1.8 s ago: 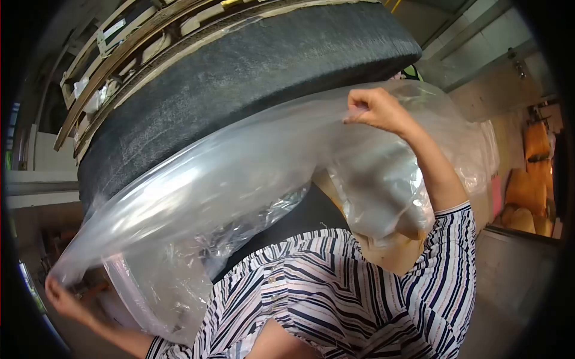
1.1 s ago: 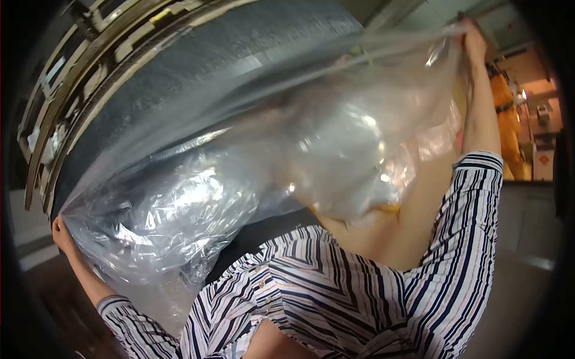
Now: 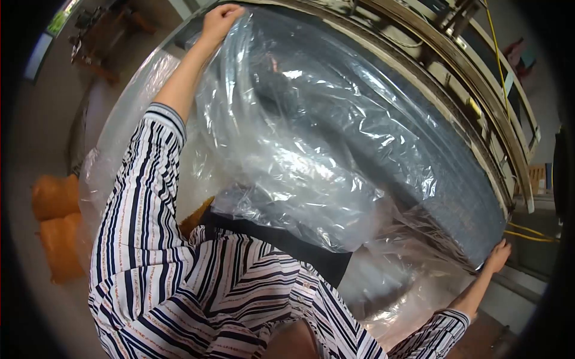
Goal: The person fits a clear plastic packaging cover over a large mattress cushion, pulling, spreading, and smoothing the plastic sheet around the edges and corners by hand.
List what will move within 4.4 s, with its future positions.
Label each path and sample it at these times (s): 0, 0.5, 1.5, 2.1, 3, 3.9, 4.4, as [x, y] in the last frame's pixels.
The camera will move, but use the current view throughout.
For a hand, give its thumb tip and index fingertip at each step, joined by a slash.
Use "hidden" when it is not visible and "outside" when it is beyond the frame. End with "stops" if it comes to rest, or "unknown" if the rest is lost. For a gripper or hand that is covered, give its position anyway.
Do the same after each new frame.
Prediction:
clear plastic packaging cover: [328, 148] [300, 142] [380, 197] [388, 185] [385, 185] [381, 154] [383, 156]
left hand: [244, 11]/[242, 10] [253, 9]/[251, 8] [236, 8]/[233, 7] [198, 16]/[194, 14] [171, 14]/[171, 11] outside outside
right hand: [505, 234]/[506, 236] [281, 51]/[281, 48] [507, 302]/[511, 299] [493, 219]/[503, 216] [483, 211]/[484, 212] [507, 194]/[507, 194] [506, 192]/[510, 202]

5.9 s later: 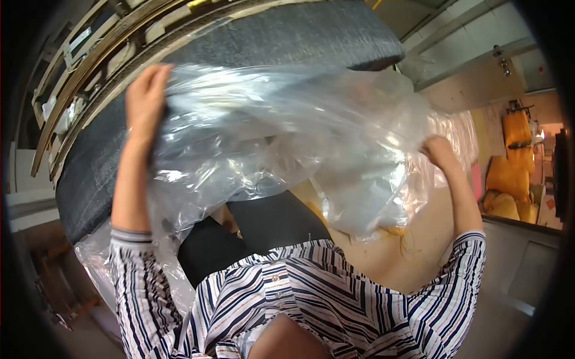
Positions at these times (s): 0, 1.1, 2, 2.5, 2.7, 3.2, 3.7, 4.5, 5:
clear plastic packaging cover: [270, 135] [190, 169] [188, 151] [188, 139] [192, 133] [196, 140] [192, 156] [191, 112] [183, 115]
left hand: [168, 69]/[170, 72] [73, 180]/[75, 180] unknown
right hand: [422, 149]/[427, 149] [373, 10]/[376, 11] unknown

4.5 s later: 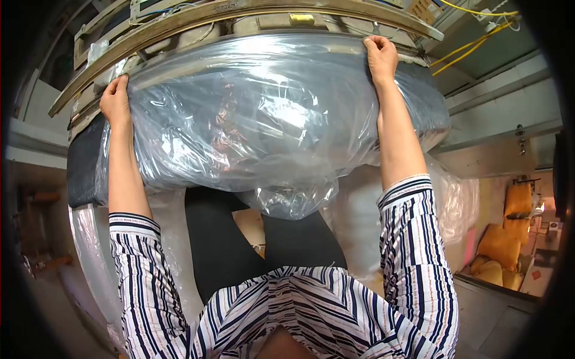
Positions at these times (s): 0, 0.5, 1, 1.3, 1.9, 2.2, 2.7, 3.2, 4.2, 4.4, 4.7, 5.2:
clear plastic packaging cover: [261, 121] [257, 122] [260, 125] [269, 170] [265, 198] [297, 206] [318, 195] [324, 211] [312, 153] [312, 153] [227, 159] [206, 153]
left hand: [125, 75]/[124, 77] [118, 81]/[117, 88] [88, 108]/[91, 104] [66, 221]/[66, 210] [125, 246]/[125, 247] [165, 193]/[163, 188] [347, 146]/[351, 137] [286, 148]/[281, 131] [68, 183]/[68, 185] [64, 176]/[62, 178] [67, 145]/[68, 145] [79, 130]/[80, 128]
right hand: [367, 39]/[370, 40] [376, 36]/[388, 42] [381, 51]/[380, 54] [344, 109]/[347, 98] [330, 158]/[331, 148] [345, 160]/[346, 144] [364, 172]/[352, 150] [359, 173]/[366, 161] [426, 88]/[429, 82] [419, 87]/[423, 79] [432, 83]/[430, 83] [249, 62]/[244, 60]

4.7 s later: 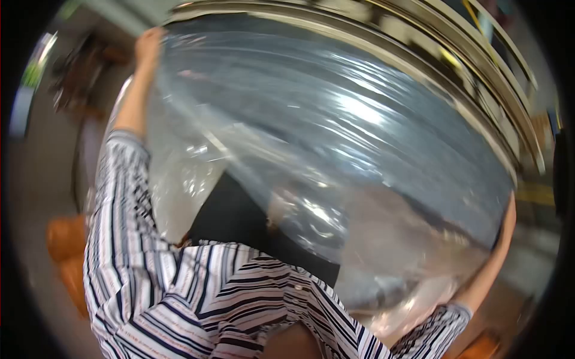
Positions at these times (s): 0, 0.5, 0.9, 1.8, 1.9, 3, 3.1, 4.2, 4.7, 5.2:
clear plastic packaging cover: [323, 144] [299, 121] [263, 112] [355, 221] [334, 169] [413, 215] [424, 206] [368, 178] [371, 174] [325, 129]
left hand: [158, 31]/[159, 32] [179, 24]/[181, 23] [181, 21]/[183, 20] [176, 23]/[174, 22] [175, 24]/[174, 23] [177, 25]/[178, 25] [182, 25]/[182, 25] [130, 61]/[126, 61] [96, 97]/[99, 93] [141, 35]/[143, 34]
right hand: [514, 194]/[511, 191] [418, 78]/[408, 70] [165, 70]/[169, 70] [474, 334]/[483, 324] [478, 343]/[489, 332] [522, 300]/[522, 299] unknown

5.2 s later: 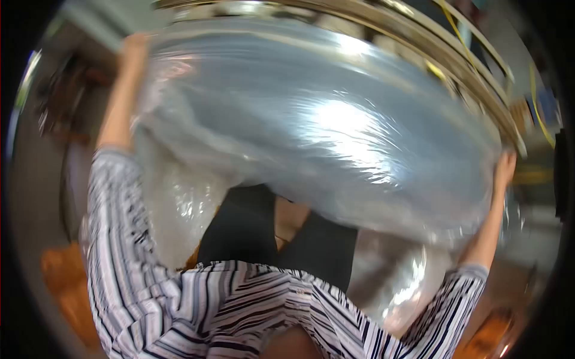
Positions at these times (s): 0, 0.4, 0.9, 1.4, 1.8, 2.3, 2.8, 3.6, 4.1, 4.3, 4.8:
clear plastic packaging cover: [323, 135] [307, 124] [317, 128] [327, 125] [366, 162] [400, 181] [370, 182] [362, 180] [366, 178] [372, 178] [373, 177]
left hand: [140, 39]/[141, 38] [168, 24]/[169, 23] [156, 26]/[157, 26] [153, 23]/[158, 28] [149, 34]/[146, 29] [358, 87]/[352, 85] [152, 113]/[150, 115] [164, 102]/[164, 102] [164, 110]/[163, 111] [165, 109]/[164, 109] [171, 108]/[170, 108]
right hand: [507, 153]/[509, 151] [504, 154]/[504, 154] [507, 156]/[508, 163] [511, 158]/[508, 160] [477, 190]/[487, 182] [481, 177]/[491, 180] [454, 174]/[463, 156] [460, 165]/[462, 167] [468, 148]/[468, 148] [477, 151]/[475, 149] [484, 156]/[478, 156]

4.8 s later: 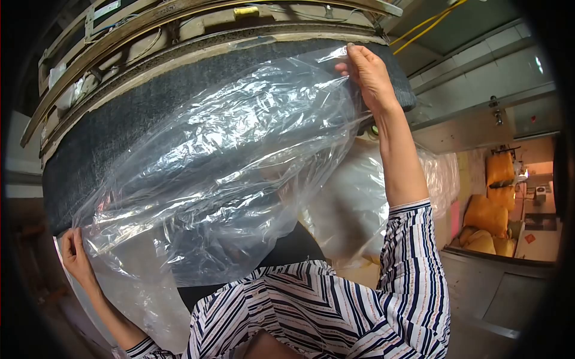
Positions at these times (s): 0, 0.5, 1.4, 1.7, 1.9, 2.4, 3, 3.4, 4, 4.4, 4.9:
clear plastic packaging cover: [229, 166] [229, 165] [229, 180] [188, 148] [194, 140] [198, 136] [201, 135] [199, 140] [223, 158] [148, 175] [181, 182]
left hand: [75, 232]/[75, 232] [76, 233]/[76, 233] [82, 248]/[85, 248] [31, 207]/[33, 198] [52, 154]/[54, 153] [57, 125]/[57, 132] [50, 140]/[53, 139] [50, 177]/[46, 173] [227, 219]/[223, 210] [42, 227]/[38, 212] [211, 148]/[214, 135]
right hand: [350, 47]/[344, 52] [351, 41]/[340, 43] [327, 50]/[331, 47] [339, 7]/[339, 9] [330, 23]/[333, 24] [332, 23]/[342, 24] [340, 23]/[346, 32] [326, 39]/[328, 40] [305, 35]/[308, 35] [243, 101]/[256, 104] [253, 149]/[265, 141]

